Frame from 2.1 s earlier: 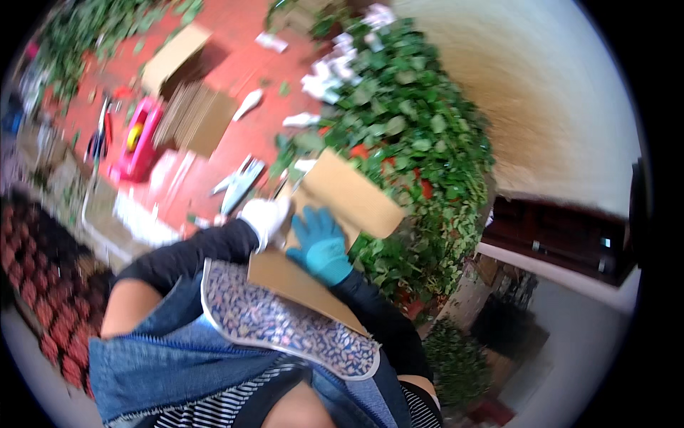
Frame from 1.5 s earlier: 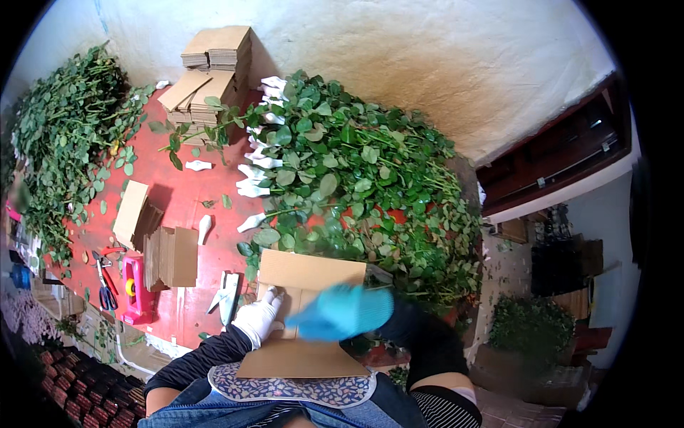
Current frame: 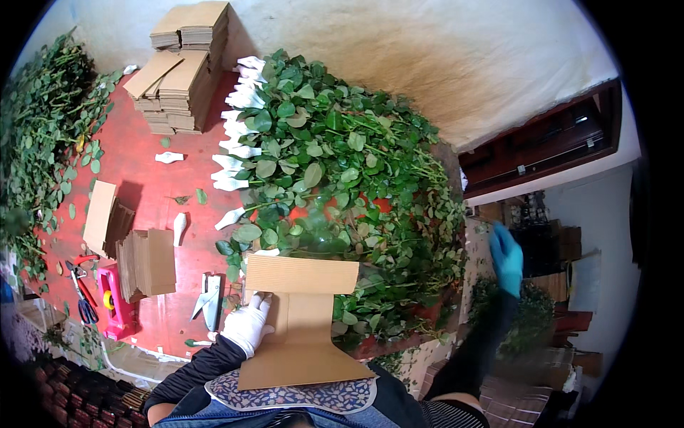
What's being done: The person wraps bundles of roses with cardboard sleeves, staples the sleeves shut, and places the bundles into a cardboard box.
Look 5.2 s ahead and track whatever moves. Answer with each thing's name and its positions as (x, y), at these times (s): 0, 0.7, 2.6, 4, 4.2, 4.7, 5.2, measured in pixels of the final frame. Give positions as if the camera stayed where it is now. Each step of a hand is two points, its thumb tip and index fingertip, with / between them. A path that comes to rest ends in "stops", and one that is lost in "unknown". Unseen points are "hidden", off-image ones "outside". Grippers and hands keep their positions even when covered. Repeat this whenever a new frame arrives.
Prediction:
bunch of pink roses: hidden (287, 144) (345, 115) (288, 245) (309, 220) (314, 159) (309, 185)
right hand: (488, 241)/(490, 228) (312, 146)/(311, 129) (368, 105)/(360, 98) (309, 241)/(302, 235) (337, 216)/(339, 206) (336, 160)/(333, 146) (339, 184)/(332, 169)

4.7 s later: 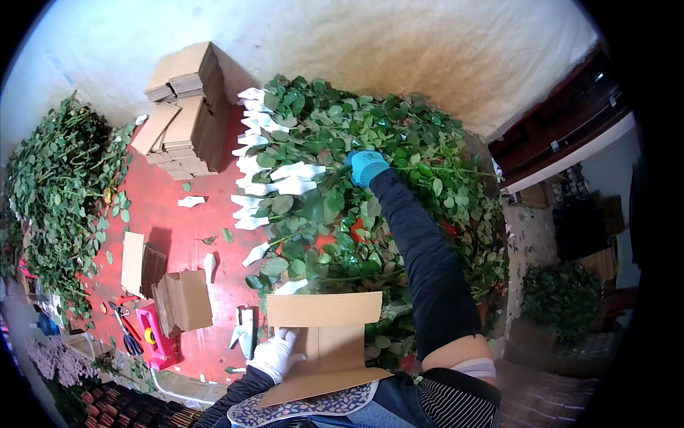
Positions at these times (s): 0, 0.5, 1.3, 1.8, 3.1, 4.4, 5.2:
bunch of pink roses: (331, 180) (329, 209) (396, 190) (330, 268) (400, 262) (363, 346) (350, 350)
left hand: (302, 361)/(294, 328) (302, 356)/(294, 325) (304, 357)/(298, 322) (305, 358)/(299, 327) (306, 352)/(304, 318) (305, 362)/(310, 353) (296, 361)/(301, 343)
right hand: (354, 177)/(349, 162) (360, 202)/(351, 187) (421, 210)/(415, 183) (360, 260)/(348, 252) (430, 274)/(413, 250) (393, 345)/(380, 322) (378, 347)/(373, 332)

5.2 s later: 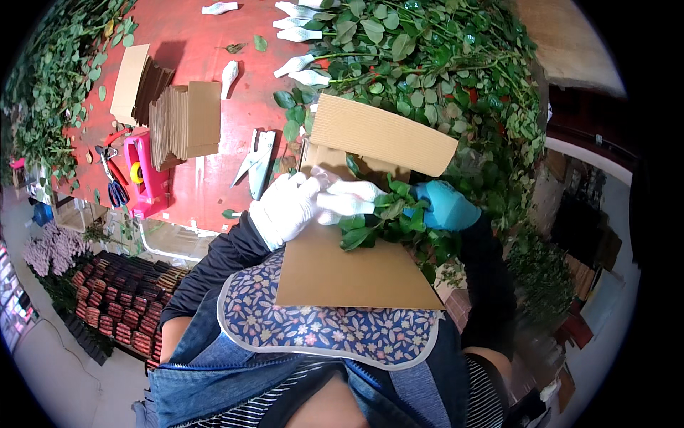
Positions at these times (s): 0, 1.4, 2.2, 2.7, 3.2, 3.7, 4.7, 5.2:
bunch of pink roses: (385, 209) (378, 199) (379, 199) (379, 195) (378, 197) (384, 199) (375, 194) (354, 199)
white foam bud net: hidden hidden hidden hidden (350, 159) (404, 161) (339, 176) (337, 176)
left hand: (318, 208)/(331, 184) (319, 214)/(335, 186) (321, 204)/(337, 185) (320, 195)/(335, 163) (320, 196)/(335, 173) (316, 204)/(337, 190) (320, 194)/(341, 175) (313, 194)/(327, 186)
right hand: (414, 216)/(411, 195) (424, 213)/(418, 180) (420, 194)/(425, 184) (428, 194)/(430, 183) (421, 193)/(423, 179) (461, 195)/(460, 178) (416, 190)/(411, 162) (364, 188)/(363, 173)

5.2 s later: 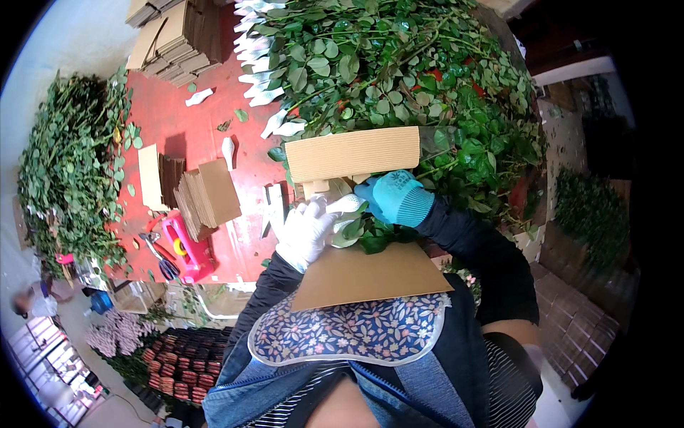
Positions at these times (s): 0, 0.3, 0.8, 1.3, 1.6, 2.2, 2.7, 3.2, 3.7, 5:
bunch of pink roses: (363, 219) (360, 221) (361, 221) (357, 220) (358, 222) (357, 218) (359, 216) (362, 215) (372, 199) (369, 206)
white foam bud net: (344, 204) (337, 199) (313, 215) hidden hidden hidden hidden hidden hidden hidden
white foam bud net: hidden hidden (331, 229) (331, 229) (331, 229) (331, 229) (336, 229) (294, 232) hidden hidden
left hand: (327, 227)/(335, 217) (325, 220)/(317, 202) (286, 213)/(286, 214) (308, 192)/(307, 189) (292, 215)/(290, 210) (325, 238)/(314, 235) (325, 231)/(319, 230) (293, 234)/(287, 237) (332, 245)/(328, 240) (322, 232)/(321, 202)
right hand: (369, 207)/(364, 194) (368, 204)/(362, 192) (368, 205)/(360, 189) (368, 205)/(359, 184) (370, 210)/(363, 191) (373, 227)/(368, 214) (376, 229)/(372, 219) (377, 231)/(372, 215) (372, 240)/(374, 230) (376, 239)/(380, 234)

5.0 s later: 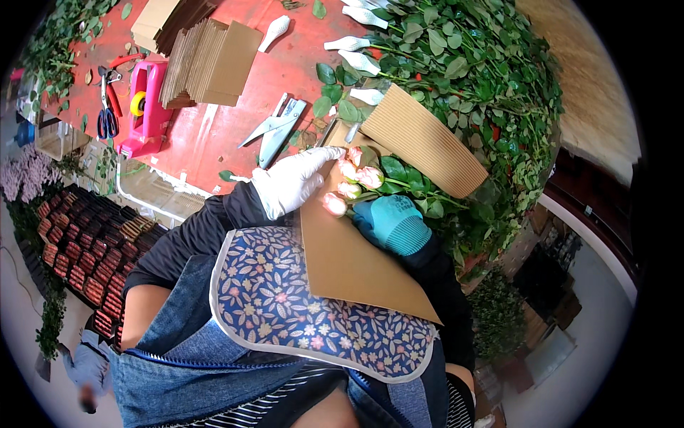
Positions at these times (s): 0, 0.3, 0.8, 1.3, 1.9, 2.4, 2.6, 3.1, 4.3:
left hand: (318, 180)/(338, 152) (318, 193)/(345, 187) (320, 189)/(336, 180) (305, 197)/(321, 194) (327, 204)/(324, 195) (327, 204)/(341, 191) (325, 200)/(338, 189) (331, 200)/(342, 186) (330, 193)/(347, 177)
right hand: (360, 219)/(365, 216) (358, 218)/(363, 215) (357, 217)/(362, 214) (357, 215)/(364, 205) (354, 200)/(363, 192) (356, 202)/(360, 191) (366, 193)/(371, 173) (366, 191)/(369, 180) (388, 200)/(390, 171)

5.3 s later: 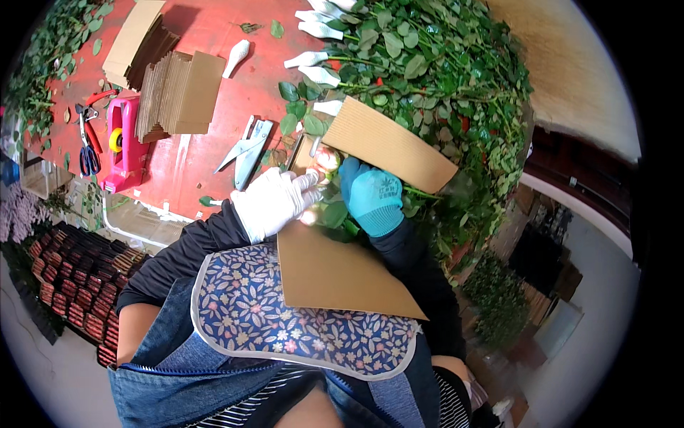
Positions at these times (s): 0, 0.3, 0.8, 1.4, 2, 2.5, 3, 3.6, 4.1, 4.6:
bunch of pink roses: (342, 195) (336, 197) (329, 200) (324, 200) (344, 204) hidden hidden hidden hidden hidden
large cardboard sleeve sheet: (340, 274) (340, 274) (340, 274) (340, 274) (344, 259) (348, 181) (333, 187) (322, 189) stops
small cardboard piece: (200, 93) (200, 93) (200, 93) (200, 93) (200, 93) (200, 93) (200, 93) (200, 93) (182, 66) (333, 187)
left hand: (302, 206)/(315, 188) (305, 211)/(320, 190) (292, 210)/(315, 187) (293, 204)/(321, 177) (296, 204)/(315, 173) (300, 220)/(318, 207) (307, 215)/(323, 204) (220, 101)/(195, 75) (179, 85)/(168, 75) (323, 197)/(315, 176)
right hand: (352, 172)/(357, 169) (353, 174)/(352, 150) (348, 192)/(341, 166) (345, 190)/(333, 161) (407, 291)/(414, 262) (414, 185)/(419, 187) (337, 195)/(334, 165) (336, 194)/(334, 166) (334, 194)/(331, 168) (351, 204)/(346, 186)

